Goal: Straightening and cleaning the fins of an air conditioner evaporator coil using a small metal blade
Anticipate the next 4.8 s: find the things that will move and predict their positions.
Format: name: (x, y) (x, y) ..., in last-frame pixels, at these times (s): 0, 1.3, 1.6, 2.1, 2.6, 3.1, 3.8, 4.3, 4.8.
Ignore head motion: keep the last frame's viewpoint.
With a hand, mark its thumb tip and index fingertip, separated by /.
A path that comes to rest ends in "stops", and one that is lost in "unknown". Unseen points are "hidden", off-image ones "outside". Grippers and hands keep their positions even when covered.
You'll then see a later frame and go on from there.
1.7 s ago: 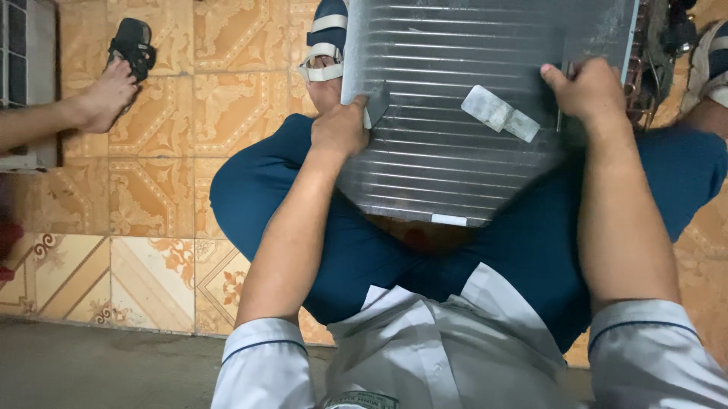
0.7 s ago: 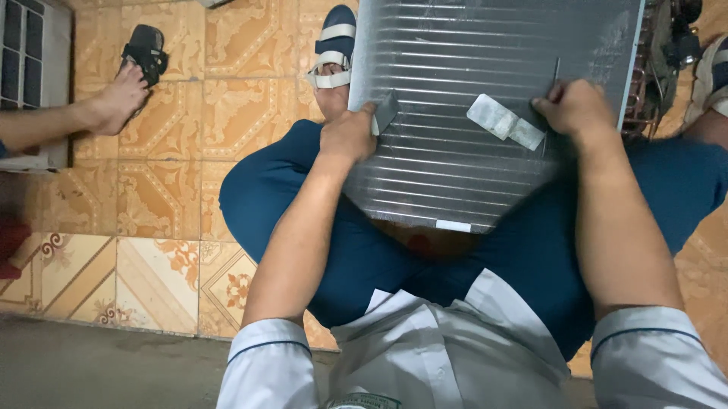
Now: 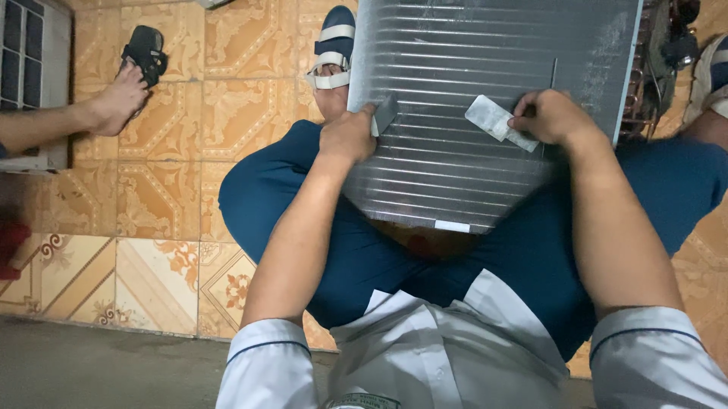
metal blade with worn taped handle: (500, 123) (501, 104) (495, 105) (449, 110) (425, 123) (424, 124) (420, 116) (446, 104) (447, 107)
right hand: (514, 126)/(517, 124) (517, 106)/(520, 103) (516, 109)/(512, 107) (461, 118)/(457, 106) (432, 125)/(429, 126) (432, 125)/(429, 125) (429, 120)/(423, 114) (455, 111)/(455, 108) (447, 131)/(456, 111)

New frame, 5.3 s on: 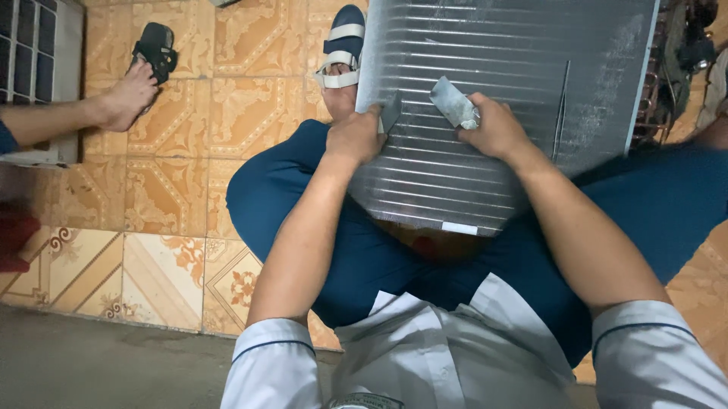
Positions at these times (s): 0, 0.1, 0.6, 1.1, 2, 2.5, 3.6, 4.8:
metal blade with worn taped handle: (455, 106) (455, 104) (456, 102) (468, 94) (469, 94) (469, 93) (467, 92) (457, 100)
right hand: (460, 137)/(465, 107) (462, 135)/(465, 107) (463, 130)/(468, 105) (472, 119)/(484, 94) (476, 118)/(491, 98) (478, 117)/(491, 98) (473, 115)/(484, 92) (467, 124)/(474, 99)

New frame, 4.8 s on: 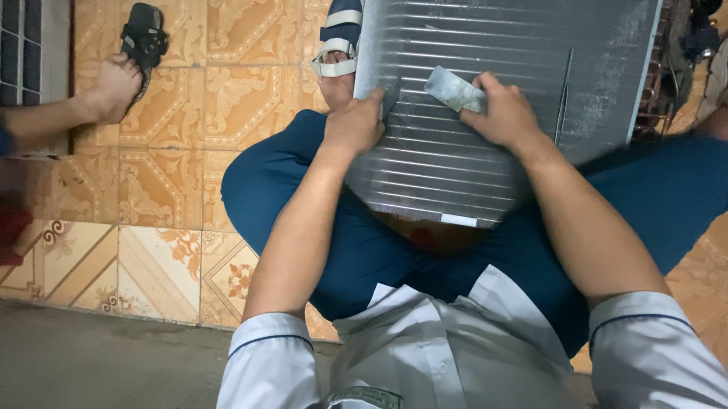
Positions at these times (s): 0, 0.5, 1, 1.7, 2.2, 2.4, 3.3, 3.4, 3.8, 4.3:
metal blade with worn taped handle: (457, 92) (454, 96) (451, 98) (446, 97) (441, 103) stops
left hand: (371, 123)/(378, 96) (386, 126)/(381, 102) (386, 124)/(383, 102) (390, 123)/(388, 102) (390, 126)/(387, 104) (393, 126)/(389, 106) (390, 123)/(387, 104) (391, 124)/(389, 104) (392, 126)/(389, 109) (394, 126)/(395, 111)
right hand: (467, 116)/(474, 91) (461, 120)/(473, 95) (460, 120)/(468, 93) (454, 119)/(464, 91) (449, 123)/(456, 98) (449, 123)/(457, 98) (450, 121)/(457, 96) (451, 122)/(457, 97) (450, 119)/(458, 97) (444, 127)/(448, 99)

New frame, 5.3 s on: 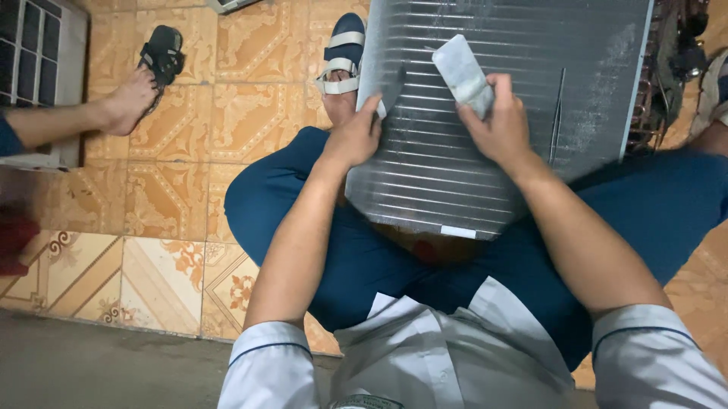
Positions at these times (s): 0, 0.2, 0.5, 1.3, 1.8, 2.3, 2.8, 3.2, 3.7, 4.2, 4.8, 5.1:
metal blade with white tape band: (390, 95) (395, 108) (393, 113) (392, 118) (395, 117) (397, 117) (398, 116) (400, 117) (390, 105) (398, 113) stops
metal blade with worn taped handle: (464, 76) (445, 91) (435, 103) (435, 117) (436, 117) (436, 116) (435, 116) (430, 126) (445, 109) (433, 123) stops
left hand: (374, 126)/(379, 97) (389, 135)/(388, 104) (388, 135)/(384, 108) (387, 137)/(384, 120) (388, 138)/(385, 121) (390, 137)/(388, 122) (390, 137)/(386, 123) (391, 139)/(390, 121) (383, 127)/(383, 110) (389, 132)/(387, 121) (390, 137)/(387, 124) (390, 138)/(389, 122)
right hand: (463, 104)/(482, 83) (446, 118)/(464, 93) (441, 130)/(454, 102) (444, 135)/(453, 112) (444, 136)/(455, 113) (441, 136)/(452, 109) (440, 139)/(447, 111) (433, 134)/(426, 120) (446, 115)/(437, 101) (438, 130)/(430, 120) stops

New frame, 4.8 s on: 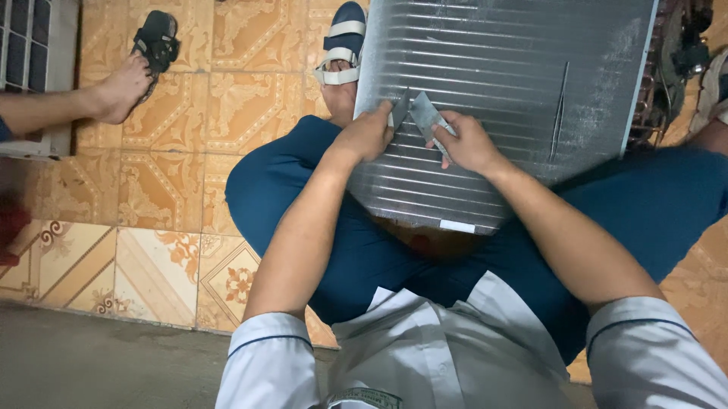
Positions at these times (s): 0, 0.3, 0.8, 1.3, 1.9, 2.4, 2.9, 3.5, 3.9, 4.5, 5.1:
right hand: (437, 129)/(429, 119) (435, 131)/(426, 117) (443, 123)/(436, 113) (439, 128)/(436, 117) (434, 131)/(431, 115) (436, 131)/(440, 118) (416, 125)/(424, 130) (421, 120)/(423, 123) (422, 123)/(421, 124) (423, 124)/(421, 123) (419, 126)/(417, 128)

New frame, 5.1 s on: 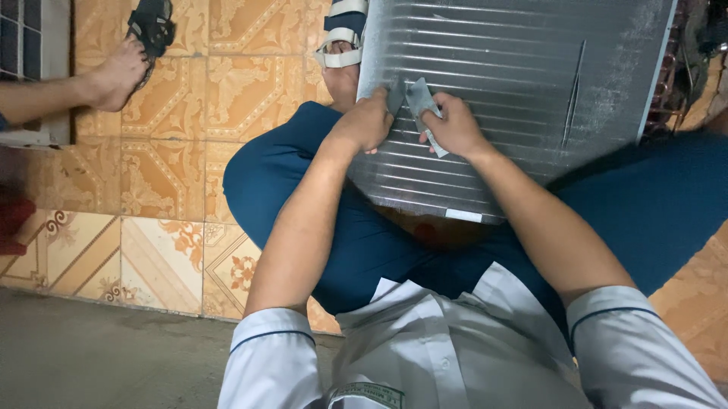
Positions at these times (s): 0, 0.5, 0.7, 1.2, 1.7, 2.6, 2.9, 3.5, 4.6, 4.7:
metal blade with white tape band: (395, 99) (394, 97) (364, 51) (243, 59) (249, 57) (285, 20) (333, 28) (401, 95) (381, 71) (383, 72)
left hand: (387, 113)/(383, 110) (390, 118)/(385, 110) (360, 72)/(355, 52) (262, 60)/(259, 56) (267, 55)/(261, 54) (331, 39)/(277, 16) (354, 63)/(323, 31) (388, 128)/(390, 89) (371, 101)/(370, 67) (375, 100)/(372, 68)
right hand: (419, 115)/(417, 118) (422, 114)/(418, 112) (424, 106)/(423, 99) (423, 105)/(421, 103) (423, 107)/(420, 106) (422, 107)/(419, 107) (421, 108)/(420, 107) (418, 110)/(419, 112) stops

